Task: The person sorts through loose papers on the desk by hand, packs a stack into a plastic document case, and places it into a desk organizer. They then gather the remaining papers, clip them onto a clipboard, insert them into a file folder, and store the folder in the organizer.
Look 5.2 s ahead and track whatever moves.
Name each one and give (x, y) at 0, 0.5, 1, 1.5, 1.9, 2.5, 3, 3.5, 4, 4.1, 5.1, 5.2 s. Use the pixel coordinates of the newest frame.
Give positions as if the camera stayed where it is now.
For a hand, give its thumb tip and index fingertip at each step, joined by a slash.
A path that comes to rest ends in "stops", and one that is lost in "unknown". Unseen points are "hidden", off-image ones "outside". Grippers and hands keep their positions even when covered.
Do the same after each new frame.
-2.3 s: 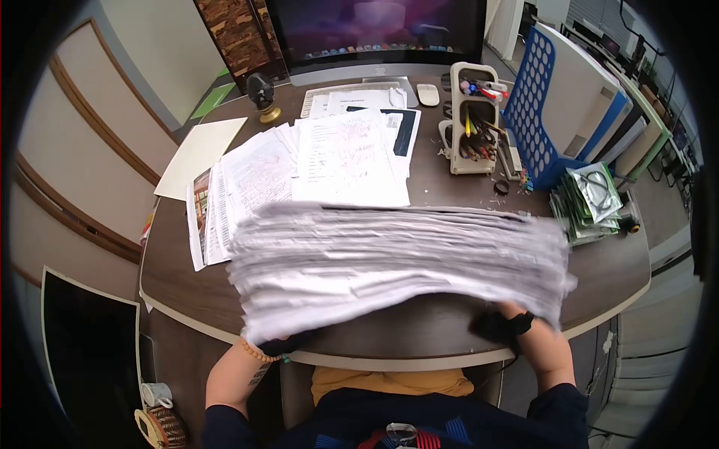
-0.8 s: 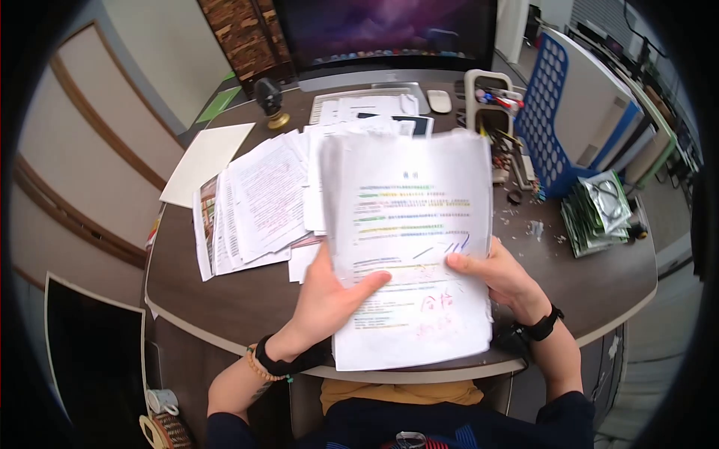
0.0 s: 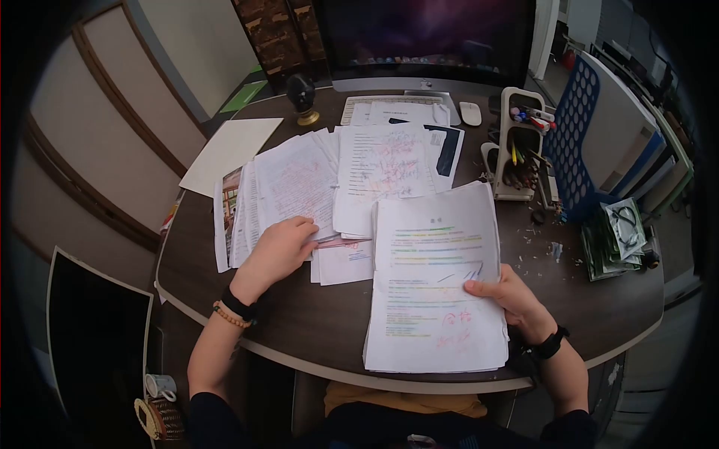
thick stack of papers: (436, 281) (437, 282) (444, 247) (439, 252) (434, 296) (424, 293) (419, 300) (424, 279) (441, 263) (438, 266) (438, 272) (437, 273)
printed text sheet with red scribbles: (294, 185) (290, 179) (420, 284) (420, 326) (482, 277) (441, 279) (430, 292) (426, 276) (451, 261) (447, 264) hidden hidden
stained white sheet: hidden (304, 196) (304, 196) (304, 196) (304, 196) (304, 196) (304, 196) (304, 196) (304, 196) (298, 189) (454, 260) (451, 262)
left hand: (313, 244)/(313, 228) (268, 207)/(266, 206) (429, 363)/(446, 349) (408, 395)/(425, 377) (419, 301)/(441, 260) (367, 221)/(359, 202) (363, 233)/(353, 217) (393, 266)/(383, 244) (309, 246)/(307, 214) (307, 246)/(307, 216) (419, 350)/(432, 336) (418, 352)/(433, 339)
right hand: (468, 287)/(459, 271) (467, 286)/(459, 272) (473, 283)/(462, 267) (471, 289)/(457, 276) (460, 302)/(450, 290) (463, 306)/(451, 293) (460, 301)/(448, 292) (479, 276)/(460, 265) (487, 268)/(478, 248) (484, 271)/(475, 251) (485, 281)/(476, 265) (488, 283)/(480, 266)

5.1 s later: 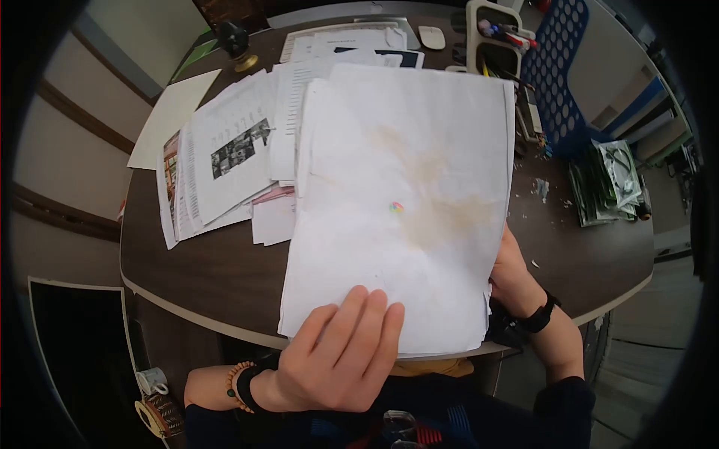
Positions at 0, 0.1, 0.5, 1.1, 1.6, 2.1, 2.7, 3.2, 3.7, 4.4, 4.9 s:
thick stack of papers: (395, 219) (395, 221) (394, 230) (397, 227) (390, 234) (385, 239) (388, 237) (391, 228) (393, 323) stops
stained white sheet: (404, 208) (406, 208) (406, 221) (401, 221) (390, 230) (384, 237) (387, 237) (388, 228) (393, 323) stops
vocabulary list sheet with colorful scribbles: (294, 101) (294, 101) (294, 101) (294, 101) (294, 101) (294, 101) (328, 97) (226, 9) outside outside hidden
left hand: (372, 330)/(388, 311) (373, 331)/(391, 313) (409, 362)/(400, 334) (407, 352)/(390, 319) (391, 347)/(385, 302) (247, 187)/(227, 172) (294, 129)/(276, 129) (166, 70)/(184, 67) (154, 245)/(153, 179) (190, 311)/(158, 213) (206, 314)/(179, 213)
right hand: (459, 230)/(446, 208) (463, 232)/(450, 209) (472, 254)/(459, 224) (462, 249)/(446, 233) (462, 199)/(420, 210) (443, 222)/(420, 218) (430, 247)/(422, 222) (436, 239)/(427, 213) (438, 236)/(430, 210) stops

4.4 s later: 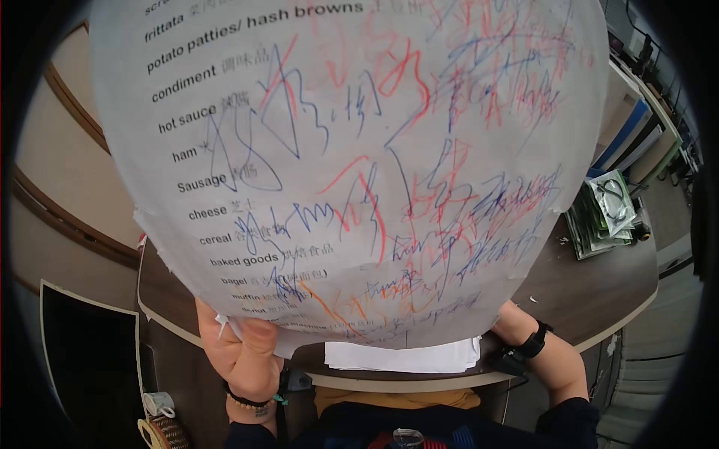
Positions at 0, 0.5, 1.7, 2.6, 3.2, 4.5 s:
thick stack of papers: (402, 357) (402, 355) (406, 353) (396, 293) (388, 286) (384, 289)
vocabulary list sheet with colorful scribbles: (348, 163) (358, 149) (418, 178) (380, 240) (373, 247) (367, 251)
left hand: (254, 328)/(216, 255) (264, 332)/(236, 257) (320, 292)/(290, 227) (331, 226)/(347, 217) (314, 236)/(331, 226) (305, 243)/(318, 227)

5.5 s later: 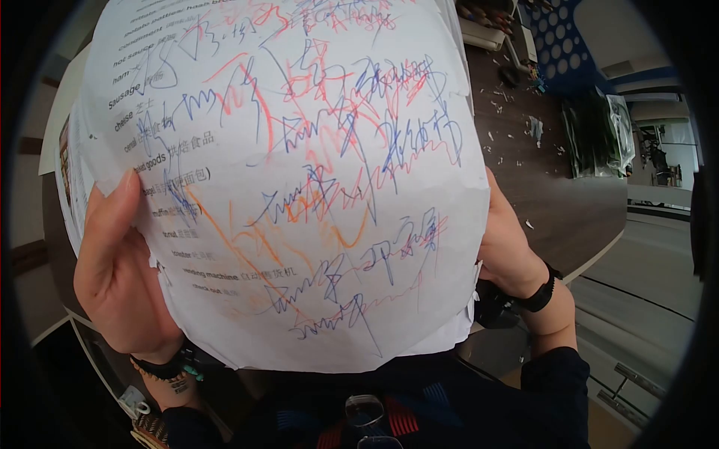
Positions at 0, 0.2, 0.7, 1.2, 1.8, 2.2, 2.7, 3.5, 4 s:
thick stack of papers: (337, 224) (339, 224) (333, 224) (332, 182) (342, 184) (330, 110) (339, 175) (336, 185) (347, 186)
stained white sheet: hidden hidden hidden (324, 188) (331, 191) (312, 106) (330, 179) hidden hidden
vocabulary list sheet with colorful scribbles: (298, 168) (300, 168) (293, 166) (54, 297) hidden (64, 336) hidden (325, 195) (346, 196)
left hand: (106, 192)/(145, 130) (107, 193)/(146, 132) (108, 187)/(151, 113) (41, 165)/(34, 176) (47, 210)/(65, 259) (30, 276)/(35, 275) unknown
right hand: (438, 205)/(409, 159) (434, 208)/(410, 160) (432, 217)/(410, 163) (408, 208)/(393, 171) (404, 204)/(393, 171) (406, 204)/(393, 168) (411, 210)/(392, 168) (423, 203)/(401, 163) (470, 152)/(402, 158)

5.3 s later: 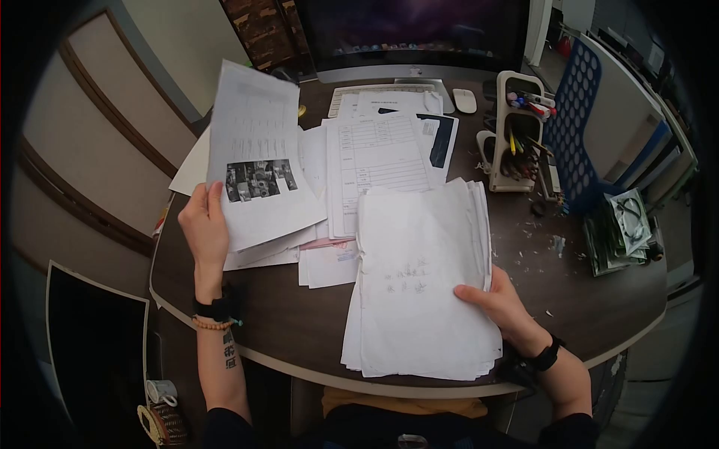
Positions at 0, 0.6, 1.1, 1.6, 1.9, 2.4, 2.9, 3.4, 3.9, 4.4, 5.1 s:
thick stack of papers: (422, 281) (422, 373) (449, 383) (425, 373) (431, 374) (425, 353) (428, 354) (444, 357) (425, 359) (433, 356) (447, 332)
sheet with table and black-and-white photos: (261, 163) (421, 208) (433, 210) (445, 217) (426, 228) (417, 269) (423, 265) (437, 259) (442, 263) (437, 272) (457, 270)
white sheet with orange and blue doodles: hidden hidden hidden hidden hidden hidden hidden (365, 194) (362, 214) (365, 221) (301, 253)
sheets with certificate copies and handwritten numbers: hidden hidden hidden (295, 153) (266, 184) (330, 240) (317, 232) (296, 245) (328, 241) (312, 216) hidden
left hand: (218, 183)/(215, 191) (292, 232)/(317, 229) (326, 271)/(327, 264) (344, 291)/(258, 259) (333, 304)/(269, 274) (330, 313)/(323, 304) (330, 300)/(316, 275) (291, 330)/(257, 294) (342, 301)/(351, 286) (345, 306)/(331, 303) (228, 298)/(246, 265)
right hand: (459, 289)/(456, 267) (468, 282)/(459, 266) (468, 288)/(460, 274) (467, 298)/(461, 281) (474, 297)/(467, 283) (461, 279)/(454, 267) (463, 274)/(452, 275) (472, 267)/(456, 268) (473, 271)/(455, 267) (469, 274)/(453, 269) (478, 274)/(459, 267)

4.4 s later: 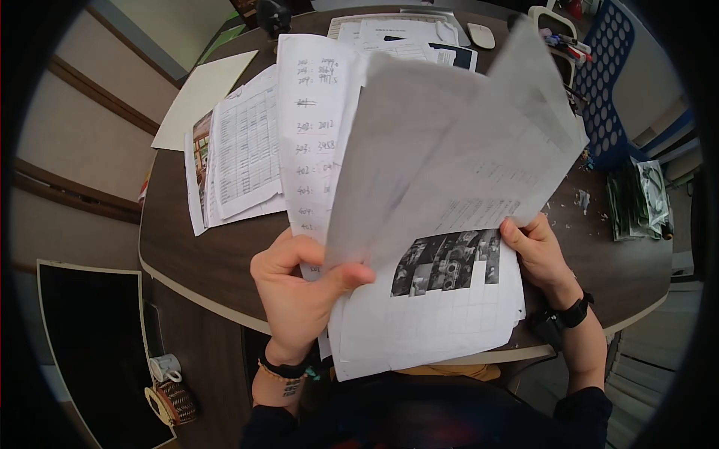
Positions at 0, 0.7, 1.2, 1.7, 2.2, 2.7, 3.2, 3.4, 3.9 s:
thick stack of papers: (461, 320) (476, 291) (486, 270) (497, 293) (515, 297) stops
sheet with table and black-and-white photos: (466, 219) (489, 218) (482, 225) (481, 219) (511, 277) stops
white sheet with orange and blue doodles: (388, 152) (301, 198) (257, 203) (258, 193) (329, 152) (465, 273) (489, 335) (474, 355) (456, 299)
sheets with certificate copies and handwritten numbers: (315, 146) hidden hidden hidden hidden (132, 156) (297, 165) (360, 146) (316, 131)
left hand: (364, 267)/(344, 263) (204, 273)/(227, 220) (121, 276)/(151, 217) (126, 297)/(148, 227) (176, 321)/(190, 248) (235, 297)/(217, 268) (320, 321)/(296, 307) (334, 312)/(301, 291) (365, 316)/(252, 228)
right hand: (505, 224)/(484, 217) (516, 224)/(492, 215) (504, 226)/(489, 208) (493, 224)/(490, 188) (496, 228)/(486, 214) (515, 222)/(491, 243) (539, 205)/(495, 207) (515, 224)/(486, 224) (496, 242)/(491, 250)

